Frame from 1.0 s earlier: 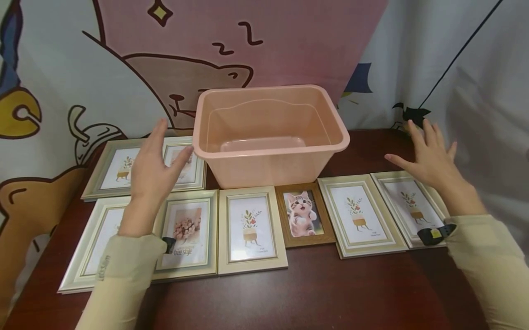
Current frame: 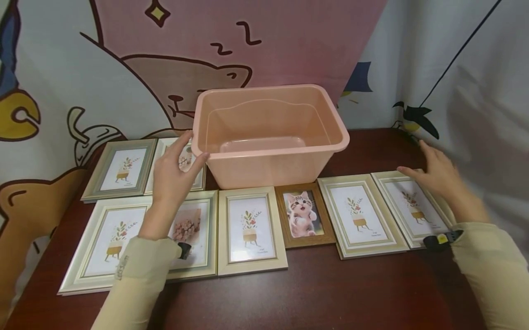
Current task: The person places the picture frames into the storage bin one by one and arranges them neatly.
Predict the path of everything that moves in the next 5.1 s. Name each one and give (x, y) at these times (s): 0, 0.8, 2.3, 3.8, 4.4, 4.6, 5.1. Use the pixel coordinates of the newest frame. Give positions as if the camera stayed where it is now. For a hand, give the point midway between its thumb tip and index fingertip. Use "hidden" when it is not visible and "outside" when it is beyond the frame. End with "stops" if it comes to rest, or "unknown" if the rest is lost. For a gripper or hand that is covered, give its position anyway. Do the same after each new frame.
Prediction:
cream picture frame with plant print: (413, 208) (414, 207) (431, 181) (430, 118) (428, 104) (426, 98) (422, 88)
right hand: (418, 153) (428, 168) (466, 134) (497, 82) (498, 73) (498, 71) (500, 66)

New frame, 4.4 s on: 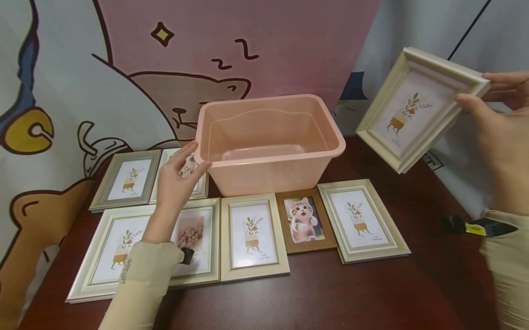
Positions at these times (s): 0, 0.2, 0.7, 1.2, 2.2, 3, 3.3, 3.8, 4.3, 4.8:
cream picture frame with plant print: (415, 110) (412, 104) (407, 95) (401, 84) (374, 63) (339, 76) (334, 83) (324, 100) (318, 114) (315, 125)
right hand: (482, 79) (481, 78) (482, 73) (482, 59) (452, 31) (396, 50) (387, 59) (369, 78) (355, 98) (346, 112)

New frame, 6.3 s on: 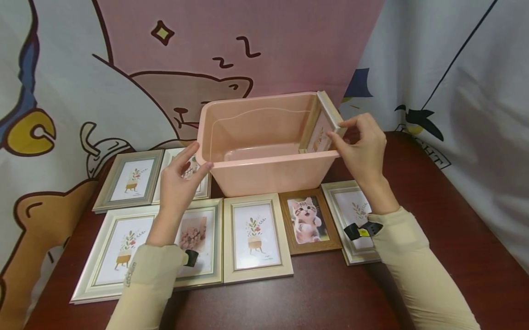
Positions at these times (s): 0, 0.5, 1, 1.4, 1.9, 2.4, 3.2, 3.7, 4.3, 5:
right hand: (342, 127) (343, 130) (346, 131) (356, 133) (366, 139) (374, 146) (375, 159) (375, 170) (375, 181) (383, 183)

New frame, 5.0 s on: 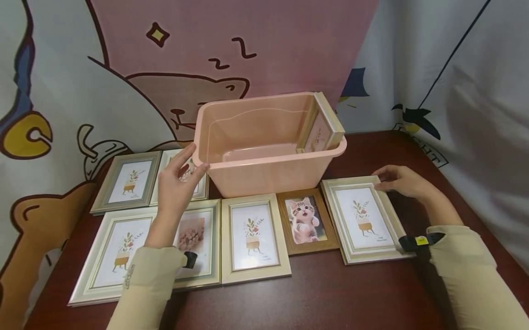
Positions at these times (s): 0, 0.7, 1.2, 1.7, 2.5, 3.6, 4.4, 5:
cream picture frame with plant print: (364, 218) (371, 215) (383, 201) (392, 176) (408, 131) (384, 52) (314, 87) (309, 121)
right hand: (380, 182) (394, 175) (418, 162) (448, 144) (479, 107) (468, 25) (367, 69) (338, 107)

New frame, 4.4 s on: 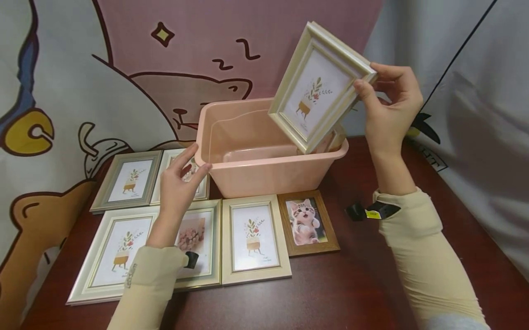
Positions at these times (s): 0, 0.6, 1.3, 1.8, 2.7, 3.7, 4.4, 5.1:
cream picture frame with plant print: (318, 90) (314, 123) (311, 132) (310, 133) (307, 132) (306, 128) stops
right hand: (371, 72) (341, 110) (331, 125) (330, 131) (333, 131) (347, 167) (323, 196) (335, 186)

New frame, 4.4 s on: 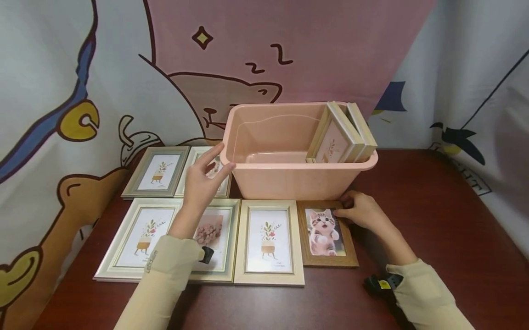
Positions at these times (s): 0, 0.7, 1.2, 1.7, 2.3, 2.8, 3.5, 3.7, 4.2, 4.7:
brown wooden frame with kitten photo: (326, 233) (334, 232) (348, 218) (362, 208) (366, 150) (364, 116) (353, 123) (348, 126) (339, 140) (337, 141)
right hand: (344, 208) (359, 199) (382, 187) (406, 175) (432, 128) (426, 107) (392, 113) (382, 121) (364, 143) (359, 142)

